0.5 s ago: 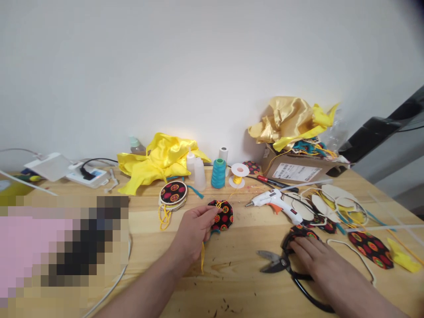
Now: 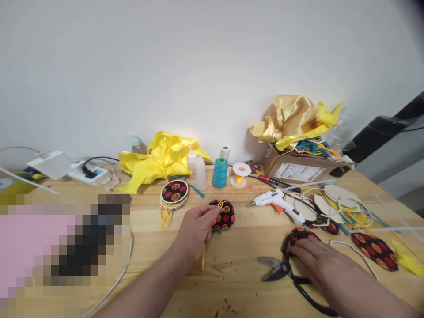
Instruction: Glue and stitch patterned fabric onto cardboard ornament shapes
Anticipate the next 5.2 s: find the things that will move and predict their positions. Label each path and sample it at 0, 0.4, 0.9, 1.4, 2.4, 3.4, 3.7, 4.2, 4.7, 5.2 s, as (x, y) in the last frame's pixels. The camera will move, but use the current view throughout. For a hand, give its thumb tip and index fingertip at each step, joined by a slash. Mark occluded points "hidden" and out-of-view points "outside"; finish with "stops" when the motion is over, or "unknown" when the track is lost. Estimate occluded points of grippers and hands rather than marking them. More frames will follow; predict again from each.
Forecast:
black scissors: (287, 268) (291, 250) (280, 229) (251, 221) (250, 221) (250, 222) (250, 221) (274, 262) (292, 237) (294, 235)
yellow cord: (219, 208) (220, 208) (219, 207) (216, 202) (218, 202) (220, 204) (221, 205) (213, 199) stops
left hand: (223, 206)/(223, 213) (226, 207)/(223, 213) (224, 207)/(223, 216) (221, 203)/(223, 205) (222, 204)/(224, 204) (222, 208)/(227, 206) (222, 208)/(226, 206) (218, 200)/(220, 202) stops
right hand: (314, 259)/(288, 249) (302, 237)/(297, 243) (281, 254)/(259, 227) (258, 218)/(247, 244) (251, 211)/(243, 244) (243, 216)/(244, 241) (244, 212)/(246, 239) (285, 276)/(280, 275) (299, 238)/(294, 234) (282, 201)/(285, 196)

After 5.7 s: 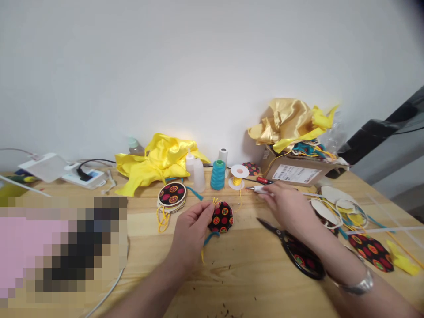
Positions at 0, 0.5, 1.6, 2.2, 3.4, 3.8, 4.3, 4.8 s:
yellow cord: (215, 202) (227, 212) (223, 204) (230, 217) stops
white hot glue gun: (266, 190) (276, 194) stops
left hand: (220, 205)/(221, 210) (226, 215)/(231, 217) (224, 210)/(229, 214) (234, 220)/(237, 223) (228, 217)/(232, 224) stops
right hand: (262, 194)/(261, 194) (231, 205)/(231, 210) (235, 203)/(231, 220) (229, 212)/(230, 224) (228, 213)/(225, 219) (227, 213)/(226, 219) (229, 206)/(230, 224) (227, 211)/(228, 220)

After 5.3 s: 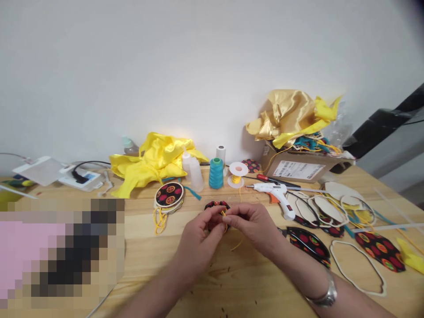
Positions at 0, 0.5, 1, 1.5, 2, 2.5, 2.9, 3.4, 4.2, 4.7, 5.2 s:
left hand: (227, 221)/(228, 208) (220, 217)/(229, 212) (220, 217)/(227, 218) (219, 218)/(227, 219) (223, 218)/(228, 219) (223, 215)/(225, 219) (221, 214)/(223, 216) (219, 212)/(220, 216) (225, 218)/(229, 221) (227, 220)/(231, 223) (227, 219)/(232, 225)
right hand: (223, 217)/(222, 222) (227, 214)/(224, 218) (227, 215)/(225, 219) (229, 214)/(224, 217) (228, 217)/(223, 220) (228, 216)/(220, 217) (227, 215)/(228, 225) (220, 245)/(216, 251) (226, 214)/(226, 217) (224, 215)/(226, 219) (226, 212)/(228, 219)

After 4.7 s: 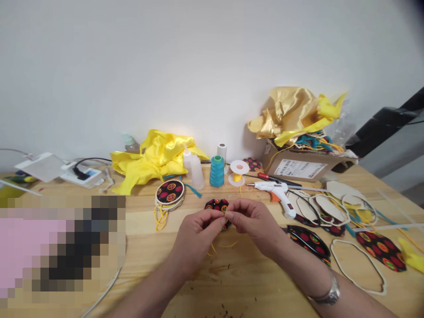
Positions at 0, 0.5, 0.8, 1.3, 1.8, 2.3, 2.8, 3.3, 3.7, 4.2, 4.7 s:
yellow cord: (225, 215) (226, 215) (224, 215) (226, 215) (226, 213) (226, 216) (228, 217) (227, 217) (226, 219) (227, 218) (232, 226)
left hand: (227, 218)/(232, 220) (227, 217)/(232, 222) (226, 215)/(230, 222) (227, 217)/(231, 223) (227, 216)/(232, 220) (222, 214)/(227, 218) (229, 225)/(233, 233) (232, 225)/(232, 225) (234, 223)/(230, 213) (229, 218)/(229, 225) (231, 222)/(229, 228)
right hand: (224, 212)/(226, 217) (226, 209)/(228, 217) (223, 215)/(224, 217) (226, 214)/(226, 217) (227, 215)/(226, 219) (229, 209)/(228, 216) (229, 210)/(230, 218) (227, 210)/(231, 220) (229, 218)/(227, 223) (229, 216)/(228, 220) (227, 222)/(231, 225)

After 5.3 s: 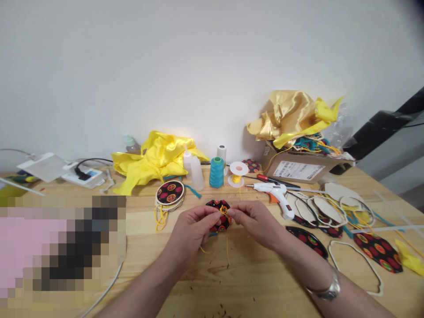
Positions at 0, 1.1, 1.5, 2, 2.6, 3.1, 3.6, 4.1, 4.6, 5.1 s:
left hand: (225, 212)/(225, 218) (223, 211)/(222, 215) (229, 217)/(232, 221) (230, 216)/(233, 220) (228, 217)/(230, 222) (228, 217)/(231, 223) (225, 219)/(229, 224) (231, 227)/(231, 230) (228, 220)/(234, 222) (228, 221)/(232, 226)
right hand: (227, 210)/(231, 225) (230, 212)/(227, 215) (224, 214)/(228, 219) (227, 211)/(231, 219) (223, 217)/(226, 219) (228, 216)/(230, 222) (233, 206)/(234, 210) (228, 208)/(233, 213) (227, 215)/(230, 222) (225, 218)/(231, 224)

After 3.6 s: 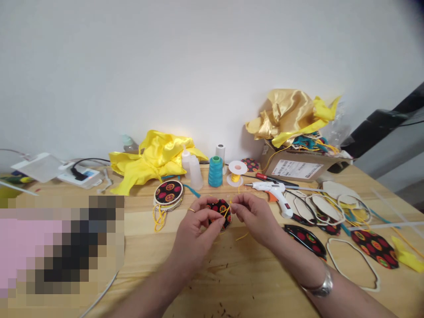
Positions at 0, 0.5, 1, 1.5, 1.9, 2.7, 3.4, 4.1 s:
yellow cord: (227, 211) (228, 212) (224, 213) (226, 217) (225, 217) (226, 218) (226, 220) (220, 211)
left hand: (224, 218)/(228, 223) (230, 226)/(230, 229) (227, 219)/(233, 221) (227, 220)/(231, 225) (227, 219)/(230, 226) (228, 220)/(231, 227) (228, 221)/(231, 227) (220, 210)/(223, 216)
right hand: (232, 205)/(233, 209) (227, 207)/(232, 212) (226, 214)/(229, 221) (224, 217)/(230, 223) (224, 217)/(228, 223) (222, 217)/(228, 221) (223, 217)/(228, 221) (225, 216)/(227, 224)

